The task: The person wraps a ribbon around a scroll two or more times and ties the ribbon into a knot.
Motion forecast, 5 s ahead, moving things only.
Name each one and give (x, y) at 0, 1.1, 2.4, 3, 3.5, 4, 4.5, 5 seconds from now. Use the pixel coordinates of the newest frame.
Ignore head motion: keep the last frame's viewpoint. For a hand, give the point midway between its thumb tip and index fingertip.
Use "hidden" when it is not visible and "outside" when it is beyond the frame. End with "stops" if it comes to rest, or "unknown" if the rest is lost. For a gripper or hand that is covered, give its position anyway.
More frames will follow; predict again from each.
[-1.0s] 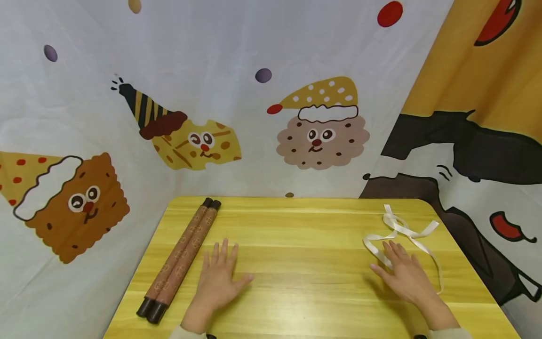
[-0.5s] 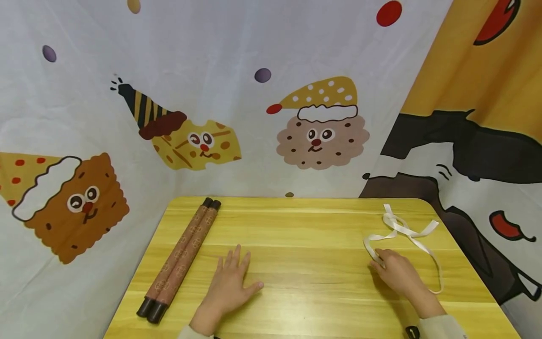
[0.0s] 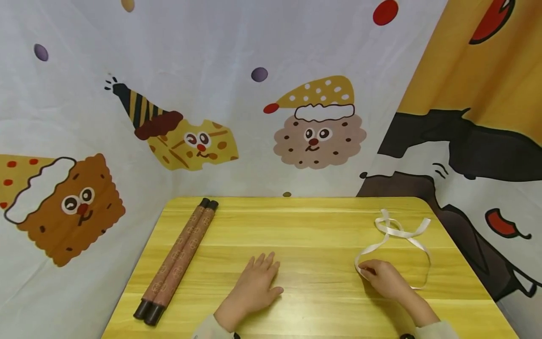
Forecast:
white satin ribbon: (391, 235) (384, 285) (338, 286) (334, 278) (329, 269) (324, 267) stops
left hand: (282, 278) (325, 302) (292, 281) (258, 269) (231, 263) (219, 262) (207, 249) (195, 238)
right hand: (361, 271) (345, 297) (352, 289) (363, 281) (373, 276) (386, 272) stops

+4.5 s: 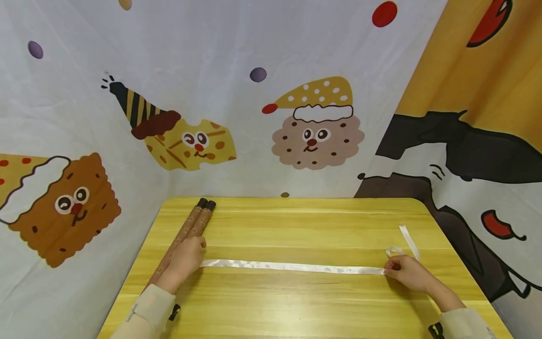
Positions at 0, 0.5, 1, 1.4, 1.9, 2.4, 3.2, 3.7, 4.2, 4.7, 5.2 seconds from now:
brown rolled scroll with black ends: (178, 252) (178, 252) (177, 257) (178, 255) (179, 250) (192, 251) (229, 253) (247, 260) (268, 261) (283, 266) (292, 269)
left hand: (204, 250) (192, 239) (188, 239) (188, 249) (185, 240) (199, 238) (236, 237) (256, 246) (275, 252) (287, 252) (295, 256)

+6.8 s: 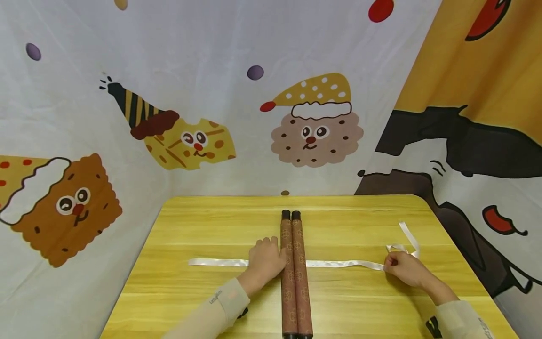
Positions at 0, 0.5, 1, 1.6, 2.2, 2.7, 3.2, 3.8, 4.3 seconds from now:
white satin ribbon: (324, 264) (323, 264) (321, 265) (316, 267) (313, 266) stops
left hand: (281, 250) (266, 265) (261, 266) (242, 260) (218, 255) (196, 249) (188, 251) stops

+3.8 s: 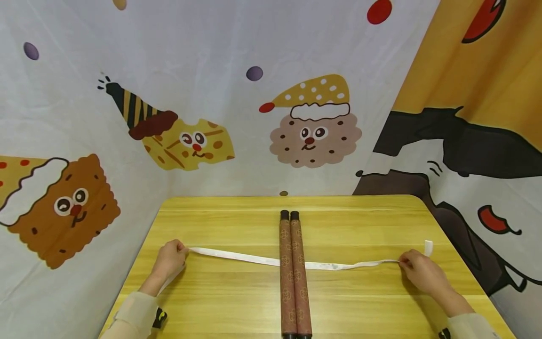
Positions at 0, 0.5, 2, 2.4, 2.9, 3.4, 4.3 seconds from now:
left hand: (186, 253) (186, 254) (186, 256) (187, 255) (203, 248) (254, 265) (245, 265)
right hand: (402, 265) (410, 270) (427, 265) (437, 252) (395, 259) (364, 270) (369, 269)

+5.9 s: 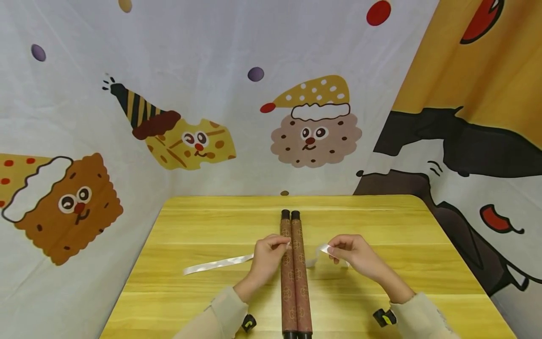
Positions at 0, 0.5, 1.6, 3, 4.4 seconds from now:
white satin ribbon: (312, 262) (303, 249) (298, 259) (300, 253) (293, 257)
left hand: (291, 243) (305, 252) (301, 251) (292, 247) (295, 248)
right hand: (330, 252) (309, 251) (300, 253) (365, 244) (296, 252)

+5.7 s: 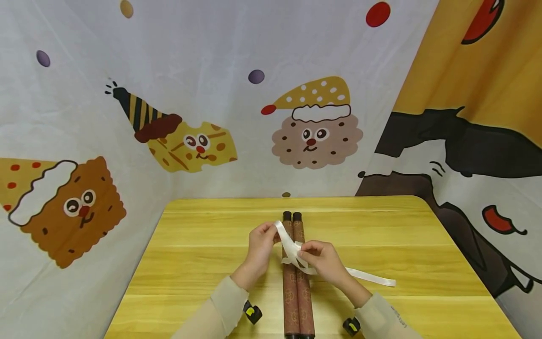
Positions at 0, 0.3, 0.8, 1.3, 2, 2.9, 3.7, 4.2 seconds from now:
left hand: (282, 227) (273, 215) (271, 217) (272, 220) (300, 249) (303, 249) (301, 253) (297, 266)

